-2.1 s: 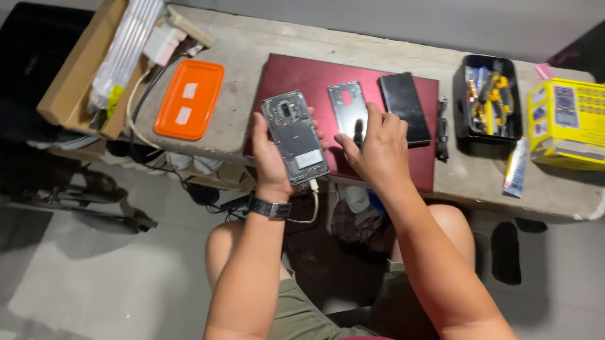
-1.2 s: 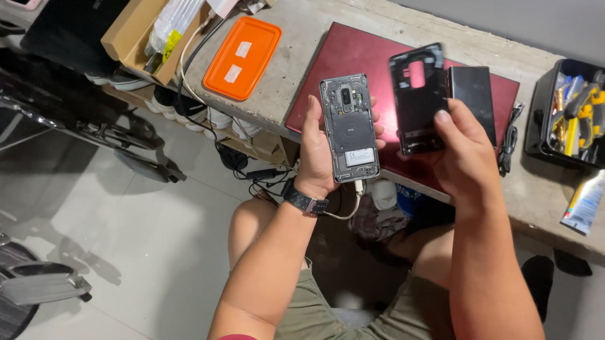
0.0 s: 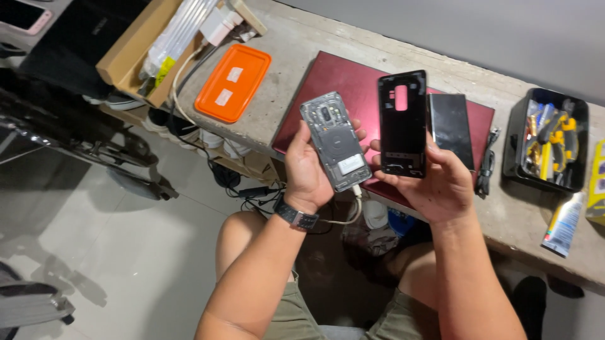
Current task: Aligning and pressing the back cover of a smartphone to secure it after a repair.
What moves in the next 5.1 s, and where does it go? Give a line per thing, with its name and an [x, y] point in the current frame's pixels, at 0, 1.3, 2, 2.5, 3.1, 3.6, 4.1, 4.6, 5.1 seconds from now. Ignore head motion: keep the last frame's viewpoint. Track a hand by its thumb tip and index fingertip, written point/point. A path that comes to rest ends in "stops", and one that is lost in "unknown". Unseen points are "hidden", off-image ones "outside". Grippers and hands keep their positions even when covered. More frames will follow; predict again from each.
gray Samsung smartphone: [336, 142] [346, 143] [347, 144] [348, 145] [347, 146] [348, 149] [336, 140] stops
glossy phone back cover: [403, 124] [347, 143] [347, 144] [348, 145] [348, 146] [348, 149] [336, 140] stops
left hand: [304, 121]/[343, 112] [318, 132]/[354, 116] [319, 132]/[355, 117] [320, 132]/[356, 117] [320, 131]/[354, 117] [335, 133]/[363, 122] [344, 135]/[346, 107] [346, 134]/[352, 103] [349, 135]/[353, 108]
right hand: [432, 149]/[412, 129] [343, 175]/[358, 144] [343, 177]/[356, 144] [342, 177]/[356, 144] [342, 179]/[356, 146] [381, 160]/[385, 135] [422, 141]/[413, 159] [366, 173]/[360, 166] [365, 173]/[363, 167]

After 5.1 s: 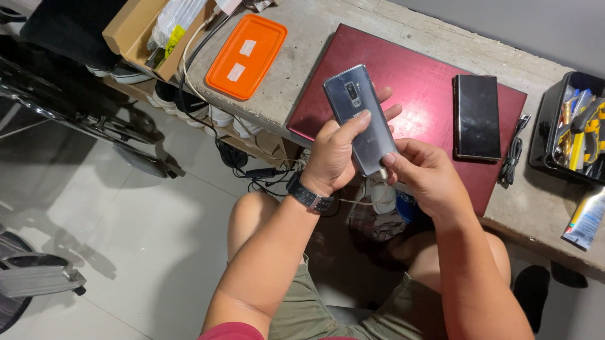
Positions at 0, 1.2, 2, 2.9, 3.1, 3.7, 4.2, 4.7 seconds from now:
gray Samsung smartphone: [360, 120] [373, 111] [403, 140] [416, 155] [417, 154] [427, 163] [433, 168] [435, 168]
glossy phone back cover: [360, 120] [373, 111] [403, 140] [416, 155] [417, 154] [427, 163] [433, 168] [435, 169]
left hand: [371, 114]/[376, 85] [360, 114]/[369, 97] [393, 136]/[408, 125] [404, 150]/[420, 140] [404, 143]/[423, 133] [419, 158]/[438, 143] [429, 166]/[442, 163] [433, 169]/[449, 166]
right hand: [384, 156]/[381, 150] [399, 145]/[392, 147] [429, 130]/[424, 128] [456, 134]/[450, 131] [451, 136]/[446, 135] [468, 137]/[461, 136] [449, 142]/[453, 136] [437, 156]/[449, 147]

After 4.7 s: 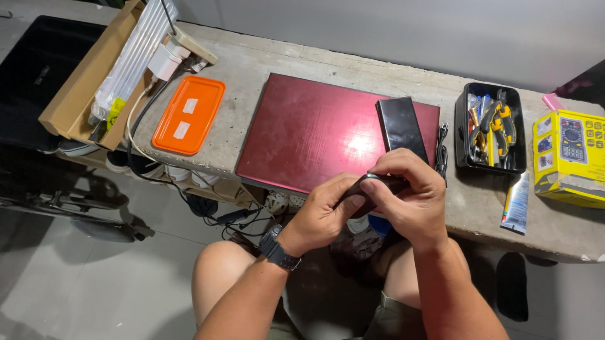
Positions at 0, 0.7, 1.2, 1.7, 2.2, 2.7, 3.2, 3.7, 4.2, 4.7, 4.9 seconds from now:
gray Samsung smartphone: [364, 192] [359, 187] [353, 190] [351, 184] [343, 160] [341, 152] [333, 144] [330, 141] [330, 141] [330, 142] [330, 146]
glossy phone back cover: [364, 193] [359, 189] [353, 191] [351, 184] [343, 160] [341, 152] [333, 144] [330, 141] [330, 141] [330, 142] [330, 146]
left hand: [362, 193]/[376, 187] [344, 191]/[357, 182] [342, 183]/[352, 179] [336, 177]/[349, 170] [329, 166]/[337, 185] [330, 166]/[334, 181] [330, 174]/[338, 157] [331, 183]/[331, 149] stops
right hand: [363, 181]/[371, 171] [386, 179]/[385, 169] [380, 171]/[378, 164] [382, 162]/[376, 157] [365, 161]/[360, 150] [366, 158]/[358, 147] [358, 164]/[351, 149] [348, 186]/[349, 148] [337, 185]/[343, 140] [341, 186]/[344, 145] [345, 179]/[339, 147]

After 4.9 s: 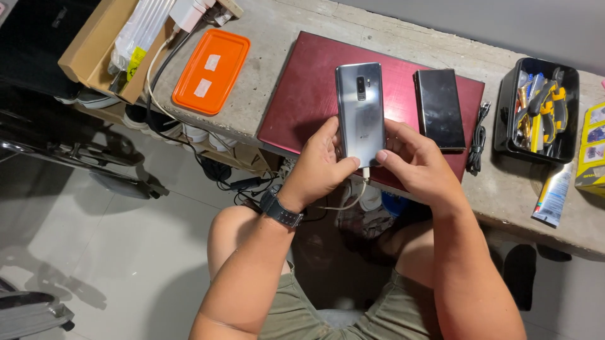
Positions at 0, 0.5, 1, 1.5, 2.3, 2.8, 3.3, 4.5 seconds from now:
gray Samsung smartphone: [361, 115] [360, 114] [360, 113] [365, 112] [387, 132] [356, 131] [350, 127] [357, 126]
left hand: [360, 158]/[361, 120] [360, 159]/[360, 118] [361, 155]/[362, 116] [360, 158]/[362, 126] [377, 164]/[359, 110] [374, 157]/[347, 105] [364, 151]/[346, 109] [374, 163]/[366, 113]
right hand: [375, 153]/[371, 117] [364, 159]/[371, 115] [367, 153]/[366, 116] [391, 136]/[394, 106] [391, 161]/[377, 126] [352, 173]/[348, 130] [348, 178]/[349, 130] [351, 177]/[357, 126]

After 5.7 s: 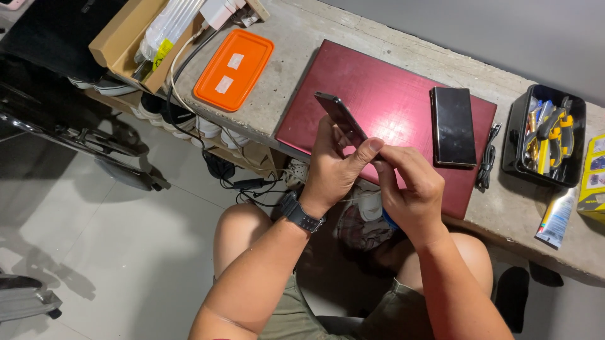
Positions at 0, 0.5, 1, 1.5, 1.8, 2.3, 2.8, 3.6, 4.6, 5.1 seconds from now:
gray Samsung smartphone: [348, 125] [360, 124] [368, 132] [397, 157] [399, 161] [387, 197] [383, 200] [376, 166] [363, 132] [356, 129]
glossy phone back cover: hidden hidden hidden hidden hidden [388, 197] [383, 200] [376, 166] hidden hidden
left hand: [374, 140]/[351, 121] [382, 148]/[359, 108] [395, 171]/[366, 109] [416, 197]/[393, 136] [415, 193]/[395, 133] [366, 201]/[432, 187] [365, 198]/[421, 203] [356, 152]/[416, 136] [364, 137]/[355, 107] [360, 130]/[343, 105]
right hand: [379, 155]/[372, 150] [388, 153]/[383, 143] [400, 171]/[399, 155] [414, 174]/[424, 173] [419, 172]/[428, 169] [446, 142]/[420, 132] [422, 159]/[420, 147] [400, 163]/[409, 118] [370, 174]/[379, 138] [368, 164]/[375, 157]

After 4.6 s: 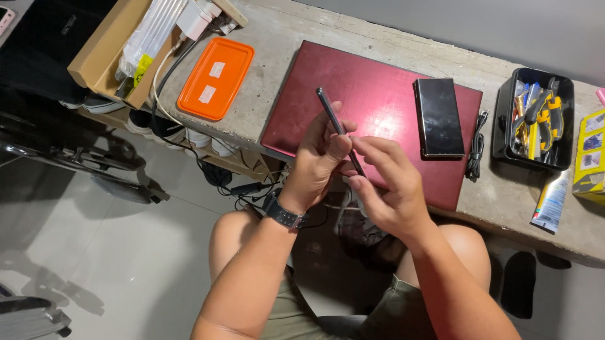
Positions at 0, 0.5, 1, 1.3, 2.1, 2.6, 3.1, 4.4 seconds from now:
gray Samsung smartphone: [341, 133] [334, 130] [334, 125] [329, 127] [323, 130] [341, 138] [364, 145] [385, 167]
left hand: [343, 138]/[335, 108] [339, 131]/[323, 106] [360, 142]/[321, 102] [356, 139]/[316, 104] [342, 160]/[318, 96] [377, 179]/[330, 102] [380, 183]/[349, 112] [396, 222]/[397, 139]
right hand: [350, 175]/[355, 139] [348, 165]/[354, 158] [355, 159]/[373, 168] [354, 159]/[364, 165] [351, 185]/[349, 174] [360, 171]/[361, 159] [376, 173]/[382, 160] [472, 191]/[394, 128]

